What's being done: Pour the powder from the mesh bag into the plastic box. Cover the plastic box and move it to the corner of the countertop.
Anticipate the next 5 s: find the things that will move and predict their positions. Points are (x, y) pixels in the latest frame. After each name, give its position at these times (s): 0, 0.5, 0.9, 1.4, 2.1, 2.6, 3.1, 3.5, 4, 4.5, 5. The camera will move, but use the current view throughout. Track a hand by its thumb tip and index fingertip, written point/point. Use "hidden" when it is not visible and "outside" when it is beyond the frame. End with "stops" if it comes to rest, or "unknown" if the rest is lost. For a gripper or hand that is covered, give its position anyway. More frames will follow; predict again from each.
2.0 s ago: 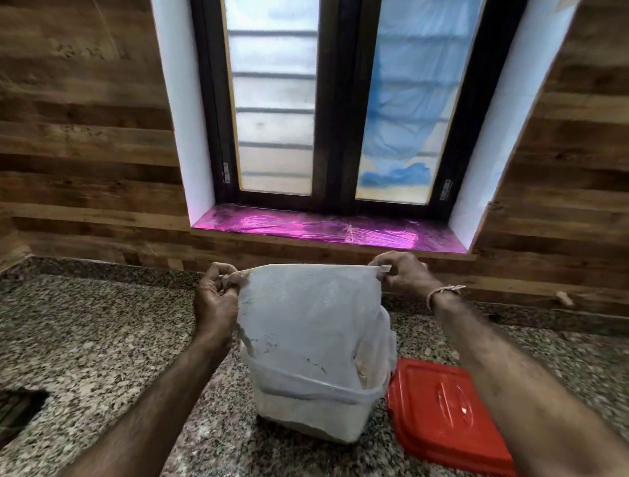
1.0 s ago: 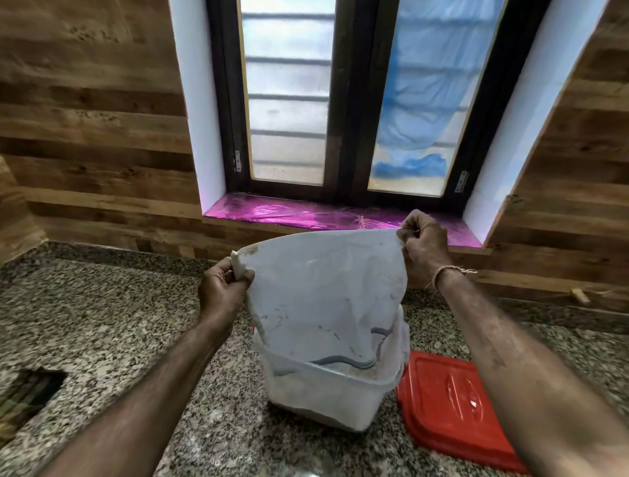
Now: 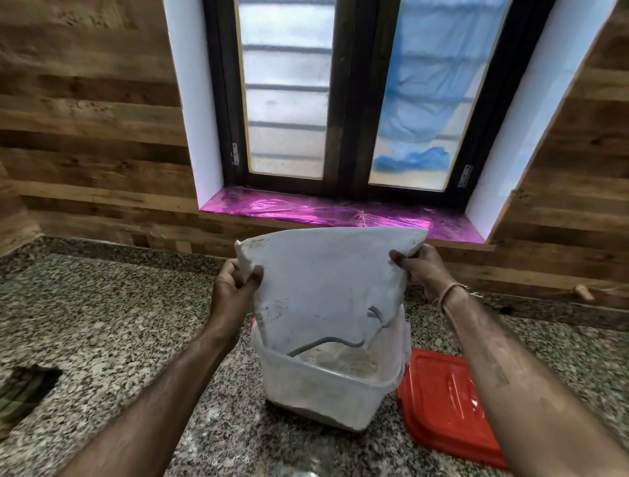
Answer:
white translucent mesh bag: (327, 288) (327, 284) (328, 259) (211, 296) (189, 378) (195, 382) (162, 367) stops
red plastic lid: (458, 403) (458, 403) (458, 403) (458, 403) (458, 403) (458, 403) (458, 403) (458, 403) (451, 402) (479, 380) (360, 300)
left hand: (264, 270)/(259, 266) (268, 287)/(266, 279) (256, 255)/(246, 256) (114, 304)/(107, 305) (80, 386)/(68, 391) (110, 399)/(93, 378) (202, 377)/(196, 370) (402, 467)/(386, 437) (462, 417)/(409, 390) (487, 369)/(443, 339) (338, 282)/(306, 268)
right hand: (389, 255)/(396, 254) (392, 273)/(392, 263) (381, 225)/(386, 218) (235, 243)/(238, 240) (215, 305)/(204, 294) (181, 365)/(196, 335) (218, 390)/(227, 371) (420, 451)/(424, 430) (506, 419)/(525, 419) (550, 415)/(546, 426) (425, 309)/(445, 311)

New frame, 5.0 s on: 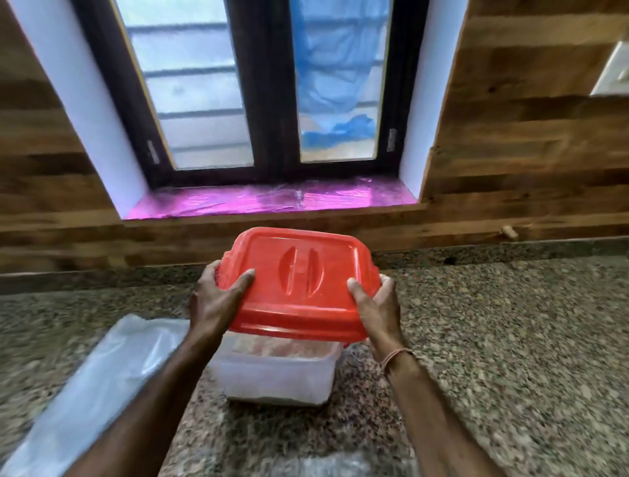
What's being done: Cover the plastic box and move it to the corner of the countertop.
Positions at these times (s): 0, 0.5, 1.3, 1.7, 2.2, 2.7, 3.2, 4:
clear plastic box with red latches: (278, 366) (278, 366) (278, 366) (278, 366) (272, 390) (275, 391) (273, 312) (278, 291)
red plastic lid: (299, 280) (268, 300) (265, 311) (262, 317) (264, 319) (264, 317) (261, 253) (268, 237)
left hand: (257, 269)/(228, 261) (214, 291)/(206, 288) (211, 305)/(206, 304) (207, 312)/(179, 313) (204, 316)/(182, 300) (209, 312)/(200, 322) (223, 254)/(218, 263) (229, 237)/(217, 241)
right hand: (348, 278)/(370, 275) (317, 293)/(346, 283) (316, 304)/(339, 292) (308, 311)/(338, 315) (312, 305)/(341, 299) (314, 306)/(325, 310) (305, 249)/(309, 254) (306, 231)/(320, 238)

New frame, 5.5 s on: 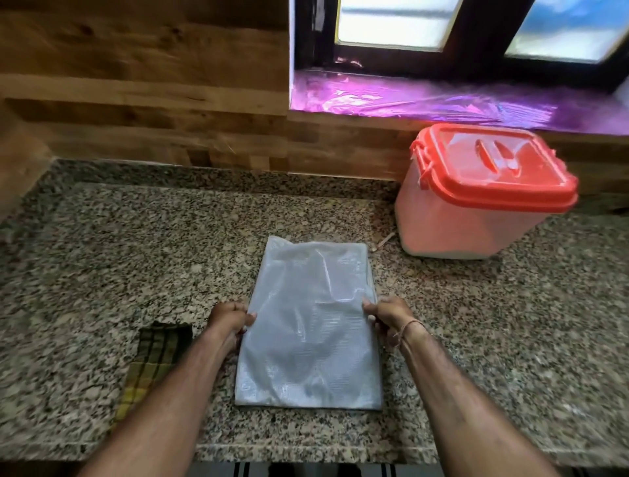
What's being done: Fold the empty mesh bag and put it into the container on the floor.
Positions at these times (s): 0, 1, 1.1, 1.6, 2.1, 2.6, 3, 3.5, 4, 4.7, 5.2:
white translucent mesh bag: (311, 323) (305, 284) (306, 294) (318, 318) (322, 327) (318, 340) (316, 353) (313, 344) (318, 320) (308, 266) (308, 306)
left hand: (254, 322)/(256, 318) (252, 329)/(239, 331) (256, 349)/(237, 339) (265, 328)/(253, 304) (259, 343)/(255, 353) (258, 341)/(256, 348) (248, 346)/(245, 356) (257, 347)/(265, 313) (290, 328)/(285, 326) (282, 290)/(270, 300) (272, 334)/(270, 344)
right hand: (361, 307)/(370, 309) (357, 297)/(370, 301) (356, 303)/(367, 310) (338, 346)/(342, 344) (353, 343)/(359, 337) (300, 298)/(282, 289) (306, 297)/(303, 297) (315, 331)/(340, 289) (347, 332)/(342, 327) (350, 287)/(350, 294) (342, 342)/(339, 342)

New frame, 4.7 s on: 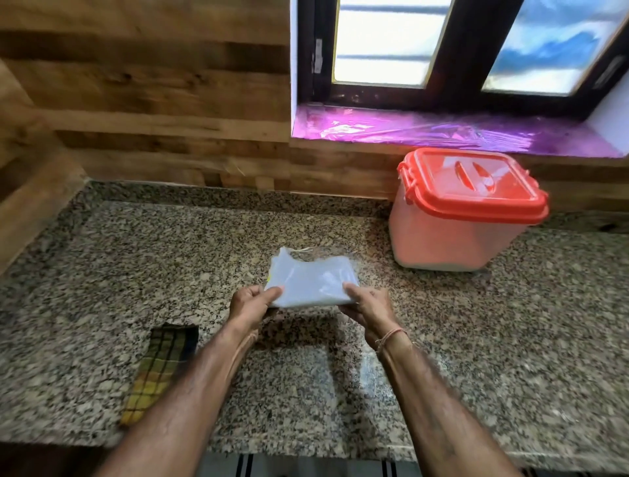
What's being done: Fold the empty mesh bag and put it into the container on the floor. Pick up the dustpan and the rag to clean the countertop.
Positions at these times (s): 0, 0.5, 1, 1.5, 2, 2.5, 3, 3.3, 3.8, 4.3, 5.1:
white translucent mesh bag: (311, 281) (305, 329) (189, 457) outside outside outside outside outside outside hidden hidden
left hand: (282, 293)/(270, 300) (272, 333)/(270, 343) outside outside outside outside outside outside outside outside (163, 418)/(143, 389)
right hand: (343, 290)/(344, 297) (336, 342)/(334, 343) (245, 433)/(246, 429) outside outside outside outside outside outside outside outside

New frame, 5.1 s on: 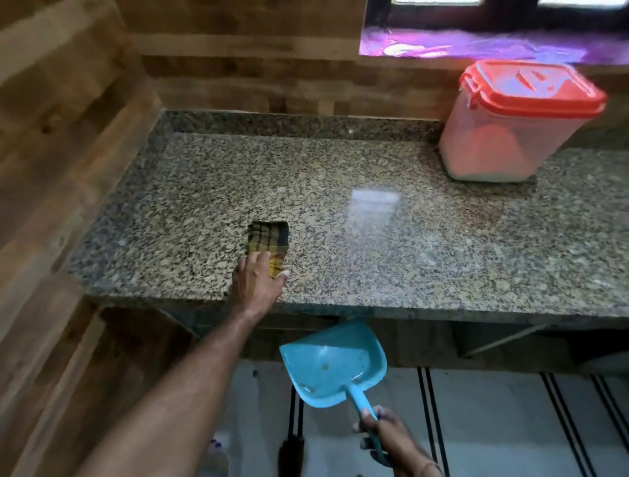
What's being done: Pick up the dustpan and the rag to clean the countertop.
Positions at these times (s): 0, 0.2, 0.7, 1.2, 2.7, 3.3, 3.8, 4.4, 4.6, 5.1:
yellow and black checked rag: (267, 246) (272, 245) (295, 264) (329, 270) (387, 231) (414, 219) (482, 239) (526, 262) (487, 229) (522, 230)
blue plastic dustpan: (334, 365) (335, 363) (359, 362) (431, 367) (482, 347) (516, 341) (535, 343) (563, 348) (574, 348) (581, 353)
left hand: (288, 270)/(266, 254) (292, 265)/(267, 247) (303, 260)/(298, 266) (346, 274)/(337, 273) (411, 233)/(407, 218) (440, 219)/(439, 204) (515, 237)/(517, 229) (563, 262)/(566, 257) (528, 229)/(528, 222) (571, 230)/(570, 224)
right hand: (363, 413)/(365, 423) (355, 415)/(357, 428) (372, 417)/(370, 422) (434, 418)/(427, 424) (498, 390)/(492, 397) (518, 377)/(512, 380) (539, 382)/(533, 388) (584, 390)/(579, 397) (600, 390)/(595, 397) (611, 397)/(603, 408)

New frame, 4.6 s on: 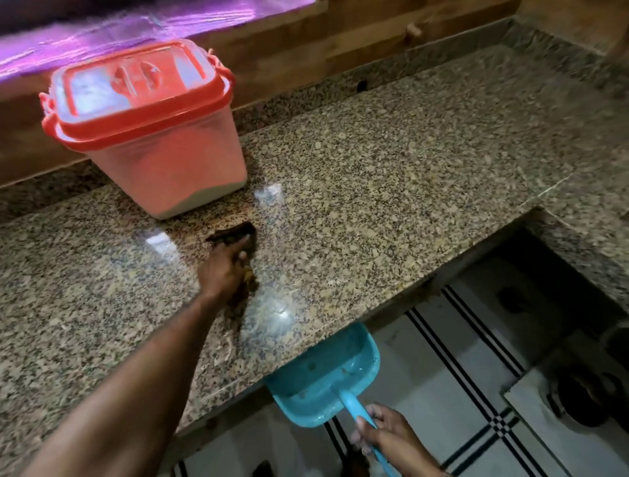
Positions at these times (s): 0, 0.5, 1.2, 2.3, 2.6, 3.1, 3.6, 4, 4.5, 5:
yellow and black checked rag: (236, 250) (269, 234) (382, 235) (333, 299) (229, 289) (261, 315) (245, 329) (220, 326) (262, 293) (328, 308)
blue plastic dustpan: (325, 378) (338, 373) (359, 372) (339, 399) (330, 398) (318, 410) (319, 417) (322, 406) (332, 400) (335, 404)
left hand: (246, 249)/(250, 237) (283, 233)/(286, 222) (383, 248)/(394, 242) (328, 305)/(345, 301) (224, 295)/(235, 273) (255, 317)/(259, 290) (252, 345)/(248, 314) (227, 324)/(223, 327) (268, 296)/(268, 293) (328, 311)/(333, 306)
right hand: (356, 418)/(356, 427) (367, 420)/(371, 429) (381, 431)/(380, 443) outside (367, 468)/(364, 472) outside outside (364, 476)/outside outside outside

